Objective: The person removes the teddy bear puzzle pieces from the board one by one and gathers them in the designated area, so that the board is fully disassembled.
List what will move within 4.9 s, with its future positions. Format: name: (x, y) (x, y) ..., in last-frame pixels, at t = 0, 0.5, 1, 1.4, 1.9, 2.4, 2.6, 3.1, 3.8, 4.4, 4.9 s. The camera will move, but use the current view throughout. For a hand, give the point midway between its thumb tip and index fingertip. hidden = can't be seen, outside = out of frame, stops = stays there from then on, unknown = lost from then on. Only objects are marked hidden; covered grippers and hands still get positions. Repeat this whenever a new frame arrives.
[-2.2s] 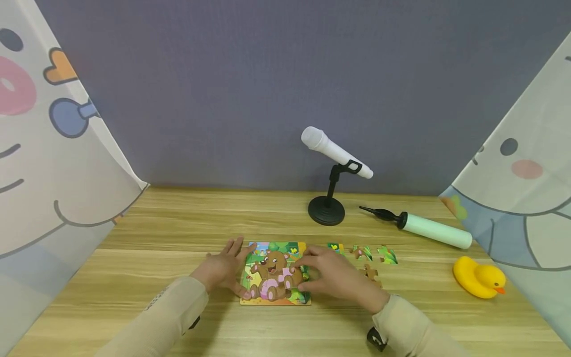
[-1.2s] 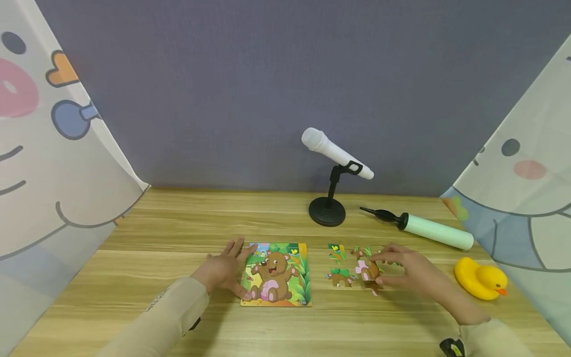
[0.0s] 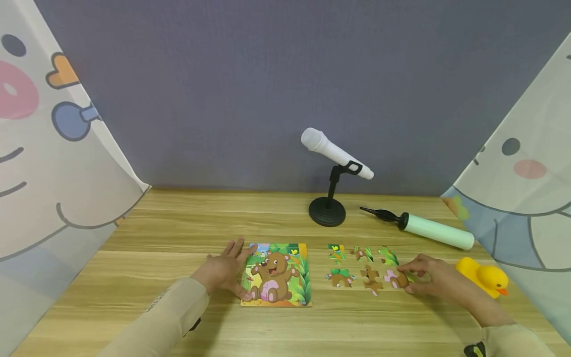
blue and green corner puzzle piece: (259, 253) (259, 253) (259, 253) (259, 253) (259, 253) (259, 253) (259, 253) (259, 253) (259, 253) (261, 252) (274, 257)
right hand: (407, 287) (408, 286) (363, 275) (317, 269) (277, 269) (264, 270) (264, 271) (263, 262) (263, 271) (263, 267) (276, 266)

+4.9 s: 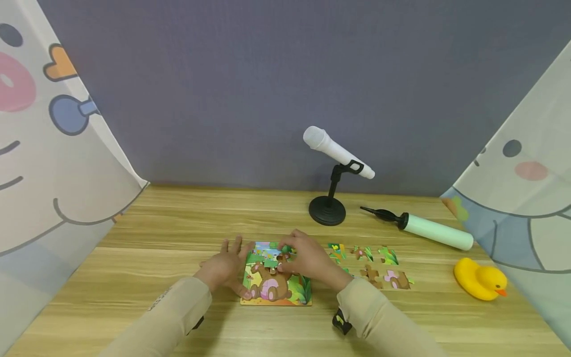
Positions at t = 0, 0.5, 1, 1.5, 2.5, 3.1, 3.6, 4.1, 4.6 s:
blue and green corner puzzle piece: (274, 256) (304, 266) (335, 281) (344, 301) stops
right hand: (276, 265) (307, 274) (340, 289) (350, 309) (333, 294) (289, 284) (264, 278) stops

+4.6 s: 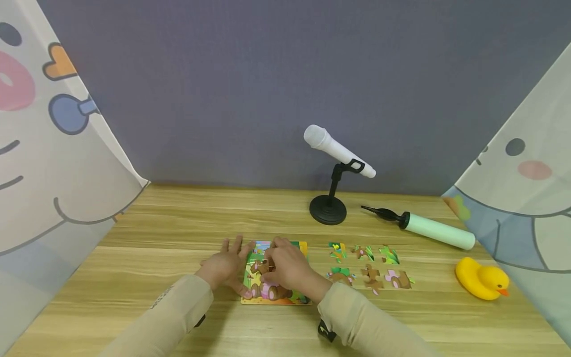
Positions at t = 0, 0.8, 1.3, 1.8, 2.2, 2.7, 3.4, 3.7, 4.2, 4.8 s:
puzzle piece with brown bear arm and pale green edge: (262, 267) (274, 260) (278, 258) (280, 260) (279, 261) (296, 266) (333, 276) (351, 286) (376, 301) (381, 308)
right hand: (263, 280) (274, 262) (278, 271) (277, 271) (279, 272) (298, 274) (338, 282) (358, 292) (385, 309) (389, 320)

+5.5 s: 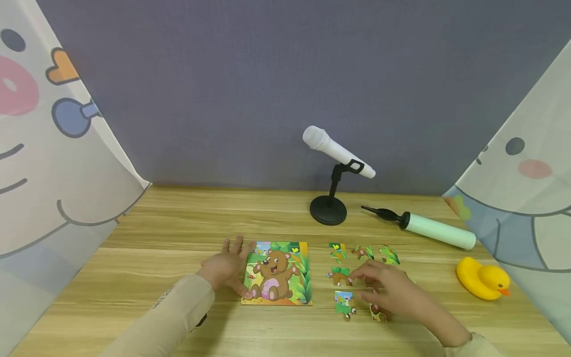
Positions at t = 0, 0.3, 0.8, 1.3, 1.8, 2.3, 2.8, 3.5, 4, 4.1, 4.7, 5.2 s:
yellow corner puzzle piece with bear foot: (254, 290) (254, 290) (254, 290) (254, 290) (257, 285) (261, 284) (273, 275) (284, 273) (323, 275) (331, 275) (386, 287) (406, 305)
right hand: (354, 294) (323, 290) (278, 296) (257, 295) (261, 300) (264, 299) (272, 282) (283, 282) (322, 281) (332, 282) (396, 296) (418, 315)

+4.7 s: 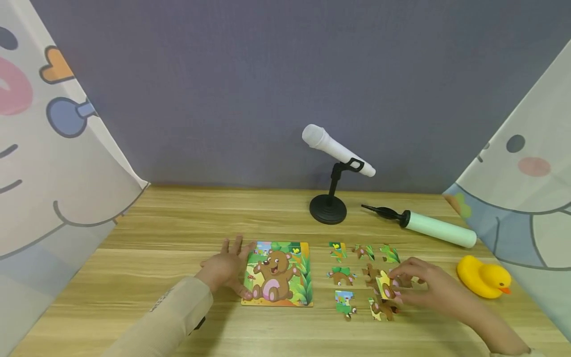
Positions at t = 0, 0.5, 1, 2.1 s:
yellow corner puzzle piece with bear foot: (387, 287) (407, 304) (408, 306) (410, 308)
right hand: (397, 296) (419, 315) (418, 318) (389, 298)

